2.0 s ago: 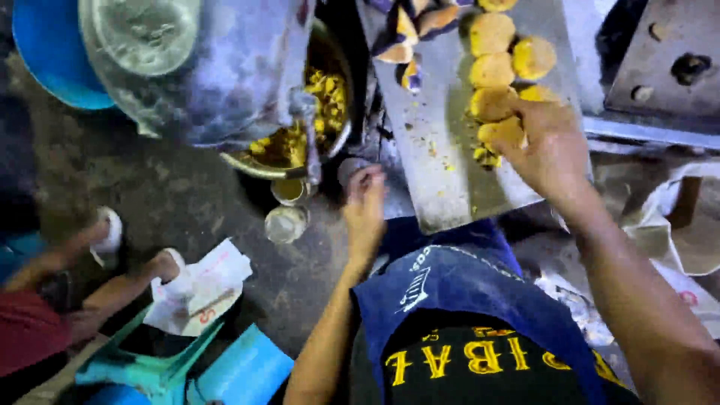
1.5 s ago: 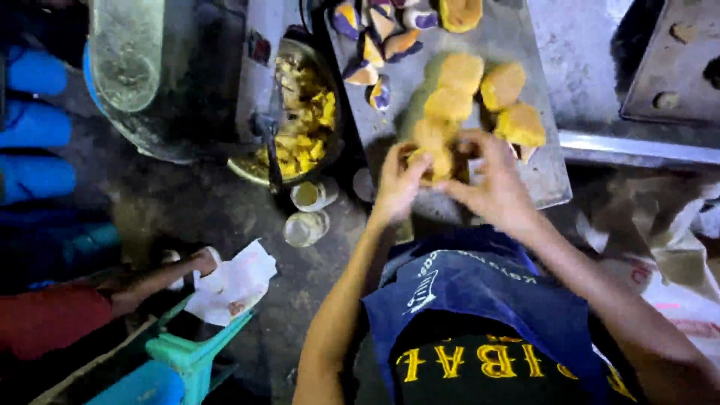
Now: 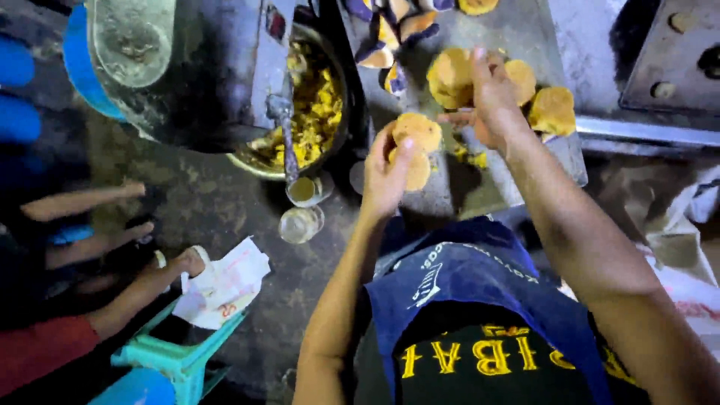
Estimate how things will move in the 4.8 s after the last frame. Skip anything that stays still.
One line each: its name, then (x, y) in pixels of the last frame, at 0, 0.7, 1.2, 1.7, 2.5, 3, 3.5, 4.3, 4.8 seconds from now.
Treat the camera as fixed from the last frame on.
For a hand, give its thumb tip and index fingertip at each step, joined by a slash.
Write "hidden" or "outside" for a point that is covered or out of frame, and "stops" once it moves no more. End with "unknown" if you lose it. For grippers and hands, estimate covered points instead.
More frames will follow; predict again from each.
round yellow bun: (412, 170) (440, 146) (441, 138) (445, 149) (434, 147) (466, 154) (451, 143) (418, 159) (336, 183)
round yellow bun: (416, 133) hidden hidden hidden hidden (435, 142) stops
round yellow bun: (452, 88) (482, 141) stops
round yellow bun: (452, 66) (451, 96) stops
round yellow bun: (516, 82) (515, 82) (475, 98) (460, 137) (474, 130) (473, 148) (466, 143) (433, 143) (358, 174)
left hand: (411, 146)/(404, 127) (449, 137)/(437, 115) (458, 131)/(436, 101) (451, 142)/(443, 139) (444, 163)/(441, 145) (479, 157)/(467, 163) (441, 152)/(447, 153) (433, 160)/(422, 145) (330, 179)/(340, 184)
right hand: (475, 53)/(470, 64) (478, 123)/(495, 96) (468, 135)/(477, 69) (472, 131)/(460, 112) (475, 116)/(483, 109) (503, 124)/(476, 123) (480, 107)/(462, 125) (439, 138)/(430, 130) (340, 155)/(339, 171)

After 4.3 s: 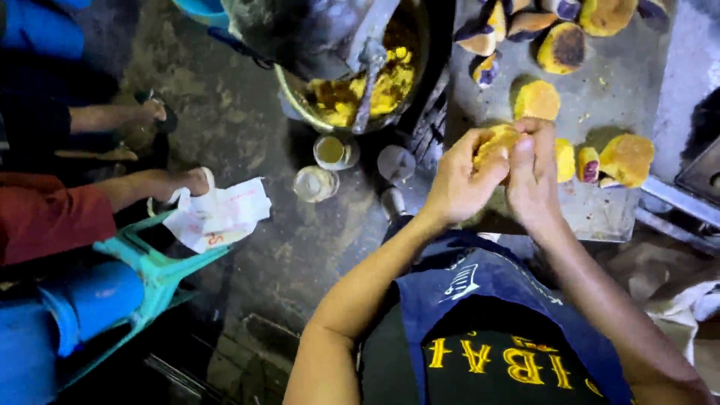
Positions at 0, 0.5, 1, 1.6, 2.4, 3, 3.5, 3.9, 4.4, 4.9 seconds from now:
round yellow bun: (496, 149) (393, 148) hidden hidden hidden hidden hidden hidden hidden hidden
round yellow bun: (537, 102) (537, 102) (537, 102) (529, 144) (514, 144) (514, 147) (507, 146) (489, 151) hidden hidden
round yellow bun: (503, 142) (399, 146) hidden hidden hidden hidden hidden hidden hidden hidden
left hand: (508, 155)/(499, 137) (383, 141)/(391, 150) (369, 133)/(360, 119) (538, 134)/(519, 143) (503, 148)/(503, 133) (530, 154)/(526, 149) (513, 156)/(518, 134) (492, 166)/(490, 150) (367, 124)/(380, 125) (420, 148)/(419, 142)
right hand: (529, 135)/(516, 125) (405, 120)/(395, 136) (476, 95)/(509, 71) (547, 156)/(564, 107) (541, 127)/(549, 124) (547, 130)/(524, 134) (524, 152)/(523, 131) (500, 163)/(506, 140) (385, 99)/(385, 108) (490, 171)/(508, 120)

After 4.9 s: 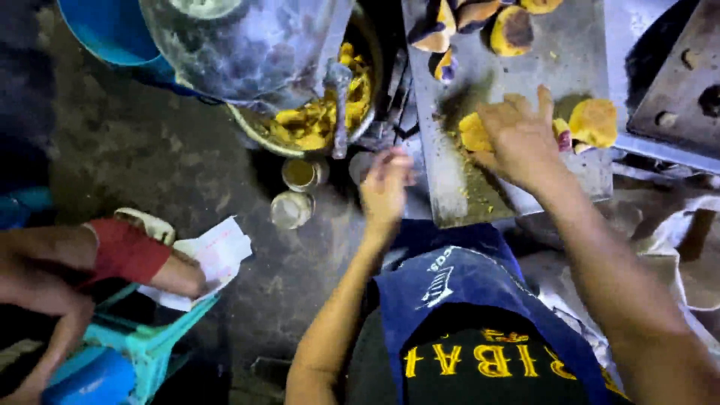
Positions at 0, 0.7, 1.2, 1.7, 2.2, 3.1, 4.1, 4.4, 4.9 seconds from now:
round yellow bun: (478, 132) (505, 154) (489, 127) (504, 133) (493, 153) hidden hidden hidden hidden
round yellow bun: (541, 137) (541, 137) (541, 137) hidden hidden (507, 140) (490, 143) (498, 151) (507, 137)
left hand: (403, 156)/(399, 149) (511, 148)/(499, 157) (500, 145)/(487, 130) (493, 148)/(492, 138) (503, 169)/(493, 146) (340, 153)/(349, 140) (522, 138)/(495, 148) (498, 135)/(492, 157) (507, 145)/(506, 127)
right hand: (474, 162)/(480, 110) (513, 121)/(496, 135) (516, 108)/(498, 109) (541, 105)/(522, 116) (516, 140)/(510, 129) (478, 140)/(501, 110) (533, 123)/(508, 123) (533, 112)/(495, 132) (535, 148)/(514, 109)

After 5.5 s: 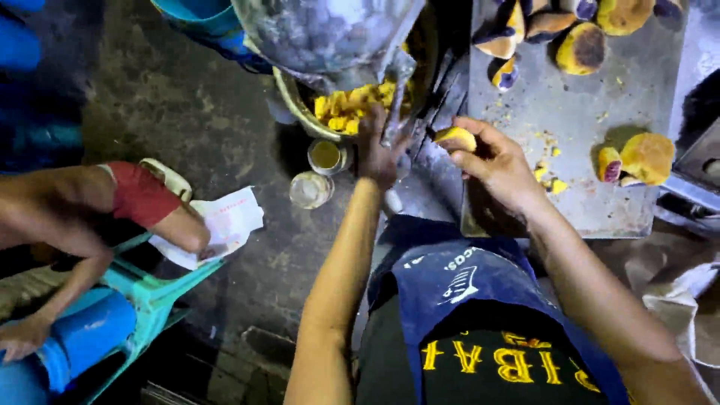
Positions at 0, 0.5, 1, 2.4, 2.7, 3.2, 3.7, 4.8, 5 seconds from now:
round yellow bun: (456, 138) (460, 166) (447, 149) hidden hidden hidden hidden hidden hidden
yellow bun with scorched top: (581, 49) (581, 49) (581, 49) (548, 168) (532, 156) (536, 154) (480, 179) hidden hidden
round yellow bun: (624, 13) (624, 13) (624, 13) (624, 13) (624, 13) (624, 13) (624, 13) (618, 15) (610, 18)
left hand: (395, 124)/(411, 114) (481, 160)/(467, 170) (406, 130)/(420, 138) (565, 165)/(561, 182) (554, 159)/(538, 155) (539, 154)/(533, 160) (499, 182)/(497, 161) (402, 154)/(390, 138) (447, 167)/(441, 151)
right hand: (452, 154)/(460, 119) (474, 178)/(469, 157) (464, 151)/(465, 136) (615, 136)/(569, 151) (577, 140)/(556, 133) (607, 128)/(575, 139) (510, 172)/(494, 151) (596, 41)/(621, 27) (600, 28)/(636, 1)

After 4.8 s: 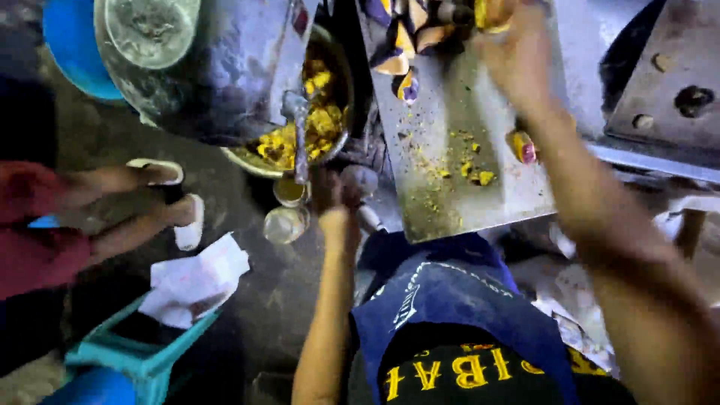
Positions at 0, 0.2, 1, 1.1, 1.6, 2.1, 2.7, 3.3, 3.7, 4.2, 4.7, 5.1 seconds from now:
round yellow bun: (556, 132) (556, 132) (556, 132) (556, 132) (556, 132) (556, 132) (556, 132) (556, 132) (556, 132) (563, 126) (466, 172) (447, 167)
round yellow bun: (493, 13) (493, 15) (457, 165) (466, 166) (464, 162) (453, 167) (449, 166) (356, 199) hidden hidden hidden hidden
left hand: (335, 177)/(323, 164) (376, 181)/(369, 167) (457, 164)/(446, 169) (454, 161)/(448, 173) (479, 167)/(461, 152) (443, 153)/(442, 189) (457, 170)/(446, 152) (349, 192)/(359, 191) (315, 165)/(321, 163) (425, 177)/(429, 167) (459, 171)/(448, 178) (412, 148)/(430, 168)
right hand: (478, 40)/(496, 24) (483, 26)/outside (476, 141)/(458, 144) (480, 139)/(456, 146) (488, 145)/(461, 134) (470, 141)/(447, 148) (467, 161)/(461, 152) (361, 176)/(363, 178) (359, 164)/(364, 137) (550, 146)/(579, 113) (474, 164)/(470, 158) (486, 137)/(459, 148)

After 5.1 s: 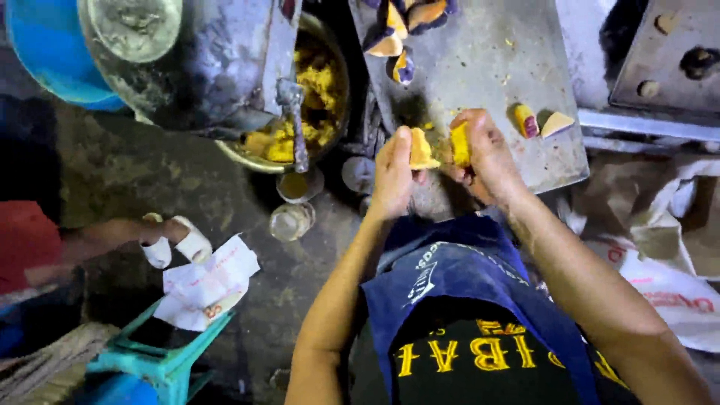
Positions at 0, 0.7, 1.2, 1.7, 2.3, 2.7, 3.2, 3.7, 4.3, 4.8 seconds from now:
round yellow bun: (441, 146) (414, 174) (351, 159) (373, 177) (390, 163) (385, 161) (386, 176) hidden hidden hidden
left hand: (404, 130)/(424, 149) (390, 157)/(402, 175) (285, 145)/(305, 143) (331, 162)/(330, 163) (343, 161)/(335, 160) (386, 161)/(393, 168) (371, 178)/(384, 192) (289, 145)/(307, 145) (456, 175)/(459, 166) (395, 166)/(368, 148)
right hand: (478, 112)/(452, 126) (405, 181)/(408, 165) (317, 139)/(328, 127) (359, 180)/(353, 161) (393, 158)/(387, 134) (389, 160)/(380, 150) (391, 163)/(381, 158) (356, 207)/(357, 161) (512, 135)/(527, 111) (587, 138)/(614, 117)

